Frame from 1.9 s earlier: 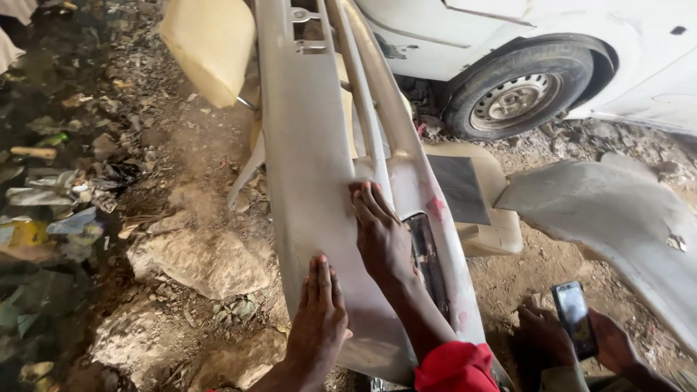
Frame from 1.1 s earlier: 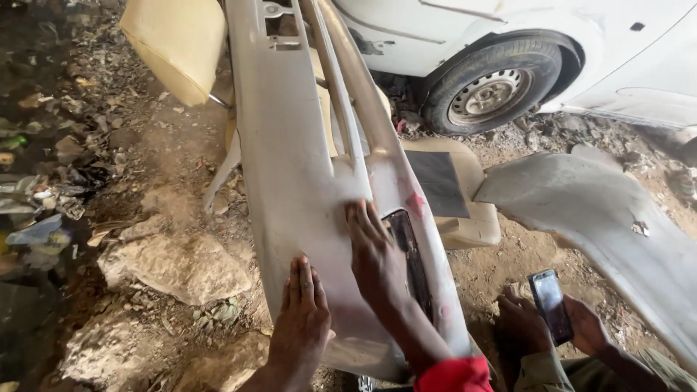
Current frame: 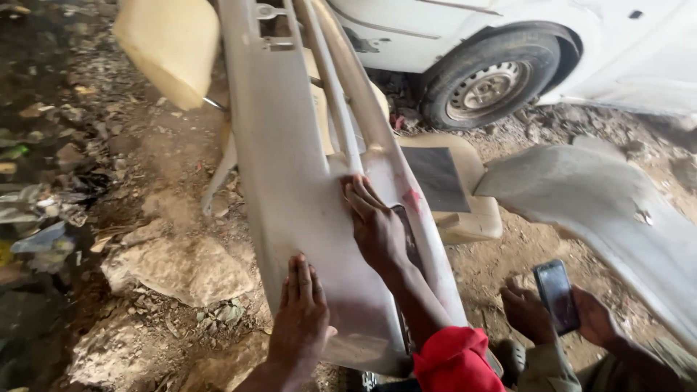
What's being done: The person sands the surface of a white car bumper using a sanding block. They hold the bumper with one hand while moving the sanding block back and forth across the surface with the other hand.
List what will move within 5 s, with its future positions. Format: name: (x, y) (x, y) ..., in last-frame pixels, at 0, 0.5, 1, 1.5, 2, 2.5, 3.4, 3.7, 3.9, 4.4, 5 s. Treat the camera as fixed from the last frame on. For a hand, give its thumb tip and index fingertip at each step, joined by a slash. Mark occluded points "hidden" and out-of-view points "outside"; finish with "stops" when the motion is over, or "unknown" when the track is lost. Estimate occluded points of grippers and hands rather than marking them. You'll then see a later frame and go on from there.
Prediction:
small brown sanding pad: (352, 185) (355, 200) (347, 236) (350, 244) (342, 227) (335, 207) (327, 241) (321, 208) (328, 249) (327, 233) (324, 242)
left hand: (333, 335)/(312, 266) (320, 308)/(313, 268) (339, 320)/(311, 269) (343, 330)/(312, 269) (343, 327)/(312, 275) (338, 332)/(311, 270) (321, 307)/(314, 271) (339, 331)/(312, 268) (328, 314)/(315, 270) (339, 324)/(312, 271) (337, 318)/(315, 271)
right hand: (358, 208)/(344, 187) (364, 222)/(351, 202) (359, 264)/(344, 235) (364, 281)/(343, 246) (356, 257)/(334, 228) (349, 239)/(328, 206) (337, 274)/(322, 244) (344, 243)/(315, 208) (334, 291)/(323, 256) (339, 270)/(320, 237) (327, 278)/(319, 248)

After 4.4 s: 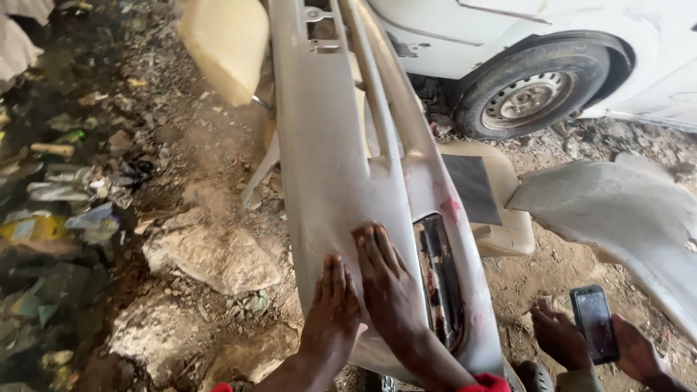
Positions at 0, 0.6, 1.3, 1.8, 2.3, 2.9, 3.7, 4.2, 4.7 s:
small brown sanding pad: (366, 233) (363, 242) (364, 230) (376, 233) (382, 222) (387, 222) (397, 218) (406, 232) (404, 215)
right hand: (375, 270)/(360, 236) (363, 278)/(357, 247) (378, 262)/(357, 229) (392, 272)/(370, 235) (394, 253)/(374, 223) (395, 248)/(381, 223) (402, 238)/(391, 220) (412, 254)/(399, 234) (409, 233)/(398, 217)

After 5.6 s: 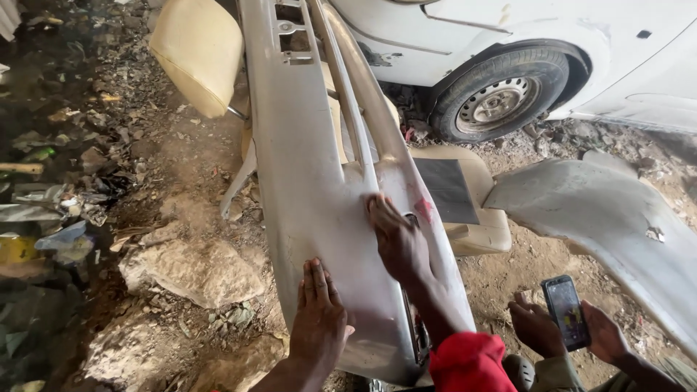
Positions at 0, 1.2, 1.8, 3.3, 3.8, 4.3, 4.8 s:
small brown sanding pad: (372, 203) (380, 228) (376, 218) (357, 210) (369, 208) (377, 211) (380, 233)
left hand: (343, 328)/(327, 271) (354, 311)/(326, 269) (335, 322)/(327, 272) (348, 336)/(328, 271) (347, 335)/(328, 271) (331, 324)/(327, 270) (340, 326)/(327, 272)
right hand: (383, 223)/(369, 203) (393, 248)/(376, 227) (388, 239)/(371, 220) (370, 234)/(350, 209) (374, 230)/(361, 211) (379, 230)/(370, 212) (383, 250)/(374, 230)

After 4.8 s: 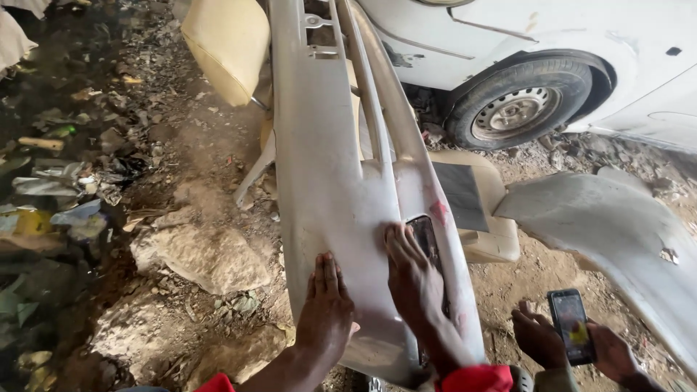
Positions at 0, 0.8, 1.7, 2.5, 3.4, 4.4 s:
small brown sanding pad: (393, 232) (386, 207) (384, 259) (393, 227) (391, 226) (377, 200)
left hand: (344, 322)/(335, 267) (343, 321)/(337, 266) (359, 332)/(337, 268) (350, 319)/(337, 268) (353, 335)/(337, 267) (351, 334)/(337, 266)
right hand: (395, 249)/(387, 229) (387, 226)/(381, 206) (393, 296)/(376, 260) (399, 252)/(389, 224) (399, 249)/(385, 222) (384, 226)/(370, 197)

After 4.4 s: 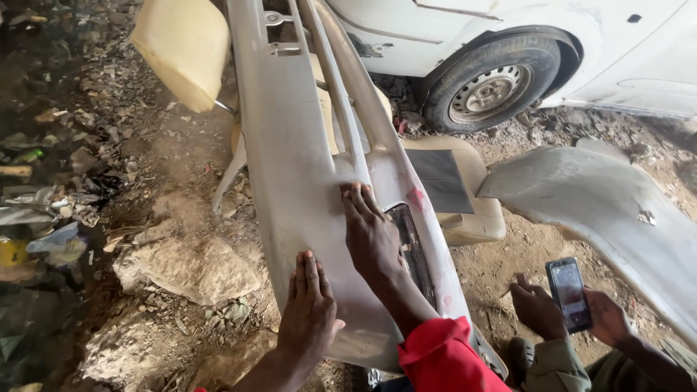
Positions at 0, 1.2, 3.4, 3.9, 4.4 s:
small brown sanding pad: (352, 192) (330, 212) hidden hidden (309, 245)
left hand: (341, 328)/(318, 262) (309, 262)/(311, 225) unknown
right hand: (361, 217)/(345, 189) (335, 241)/(324, 214) (351, 221)/(357, 226) (347, 221)/(354, 226) (382, 210)/(384, 224)

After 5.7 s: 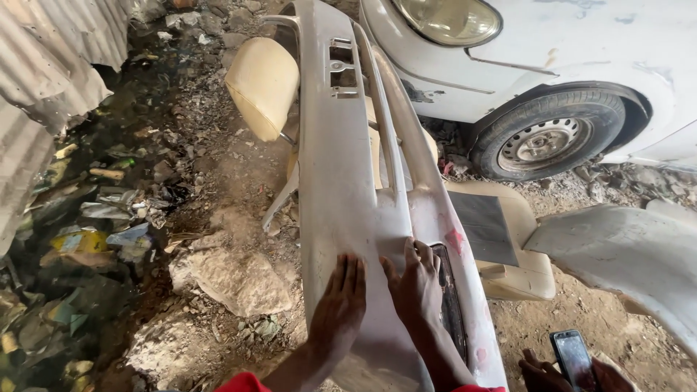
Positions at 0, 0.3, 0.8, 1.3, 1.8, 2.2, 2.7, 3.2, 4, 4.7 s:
small brown sanding pad: (351, 262) (349, 257) (346, 256) (343, 245) (345, 237) (347, 242) (338, 252) (331, 261) (324, 241) (329, 275)
left hand: (344, 292)/(360, 261) (341, 290)/(357, 255) (342, 287)/(357, 256) (351, 285)/(357, 253) (350, 274)/(358, 243) (344, 272)/(356, 244) (339, 279)/(349, 250) (328, 287)/(339, 259) (323, 277)/(333, 246) (319, 306)/(336, 272)

